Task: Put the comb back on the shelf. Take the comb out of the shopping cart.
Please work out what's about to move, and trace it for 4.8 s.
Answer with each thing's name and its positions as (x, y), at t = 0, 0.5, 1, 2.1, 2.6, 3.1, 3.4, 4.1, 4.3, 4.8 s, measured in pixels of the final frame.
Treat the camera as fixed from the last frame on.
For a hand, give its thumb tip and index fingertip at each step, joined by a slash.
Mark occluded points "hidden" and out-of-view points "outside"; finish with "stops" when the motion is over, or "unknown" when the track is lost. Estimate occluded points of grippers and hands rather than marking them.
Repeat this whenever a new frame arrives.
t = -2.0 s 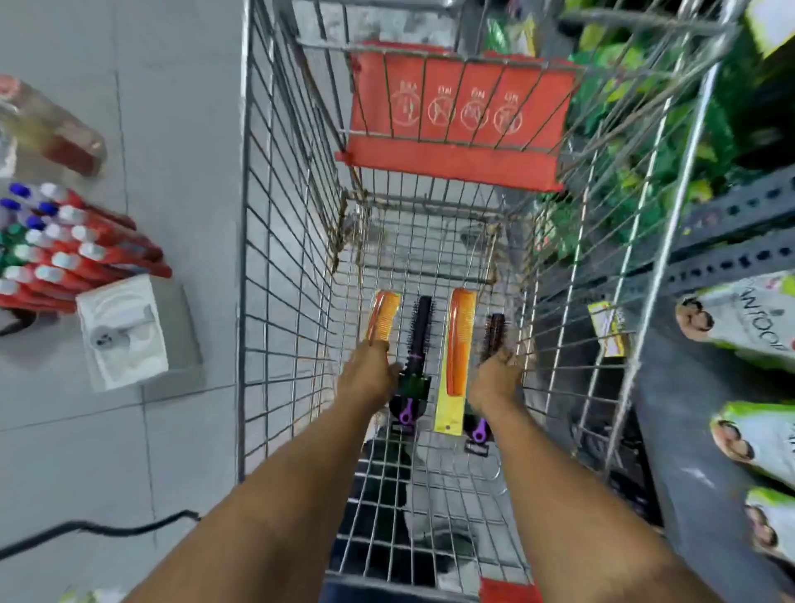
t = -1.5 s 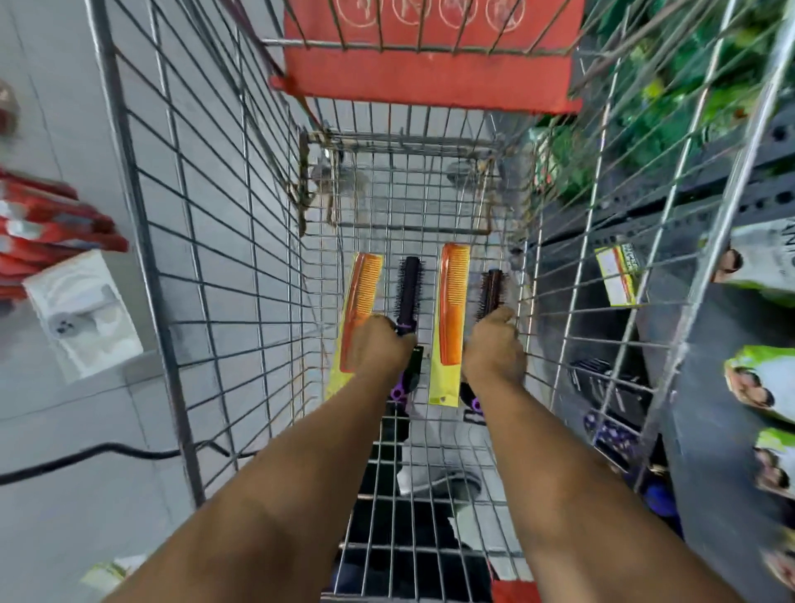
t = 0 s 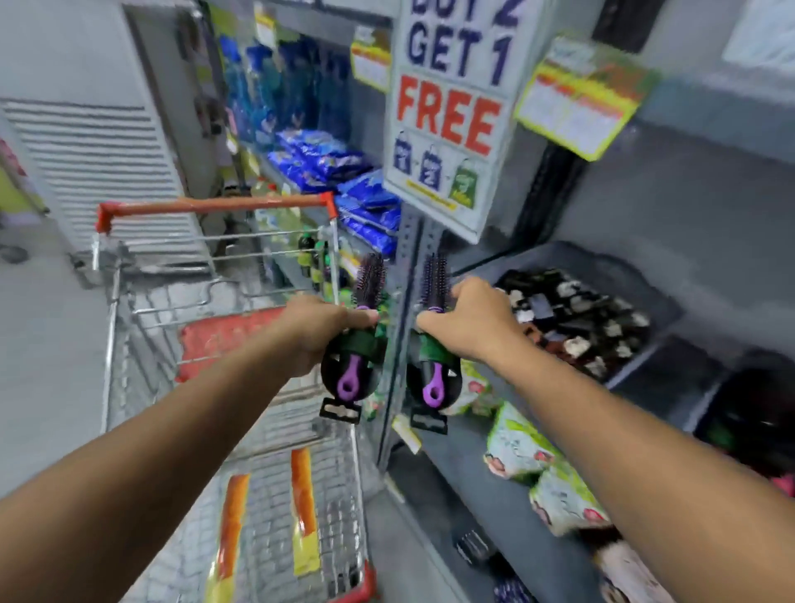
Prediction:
round hairbrush with purple handle: (356, 338) (596, 368) outside outside (794, 511) hidden hidden hidden hidden hidden
round hairbrush with purple handle: (434, 342) (728, 418) outside outside outside outside stops
left hand: (381, 324)/(365, 324) (632, 360)/(610, 357) outside outside outside outside/(769, 362) (587, 268)/(574, 225) (242, 423)/(230, 403) (241, 477)/(230, 462) (227, 517)/(221, 520)
right hand: (415, 313)/(450, 305) (702, 379)/(764, 406) outside outside outside outside (710, 335)/(763, 307) (314, 417)/(327, 371) (323, 448)/(318, 420) (299, 487)/(303, 471)

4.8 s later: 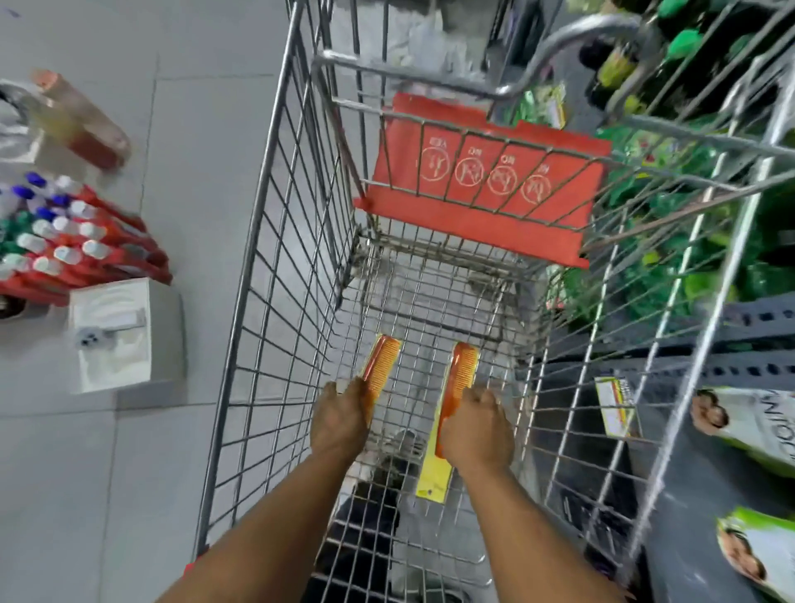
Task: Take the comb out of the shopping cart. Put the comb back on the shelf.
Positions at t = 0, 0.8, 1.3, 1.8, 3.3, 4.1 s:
orange comb on yellow card: (371, 388) (369, 409) (387, 399) (579, 514) hidden hidden
orange comb on yellow card: (447, 420) (459, 419) (477, 415) (761, 583) hidden hidden
left hand: (366, 393)/(359, 384) (375, 399)/(369, 396) (391, 382)/(397, 383) (564, 490)/(620, 522) unknown
right hand: (458, 420)/(468, 394) (459, 413)/(461, 415) (482, 391)/(471, 404) outside/(737, 536) unknown

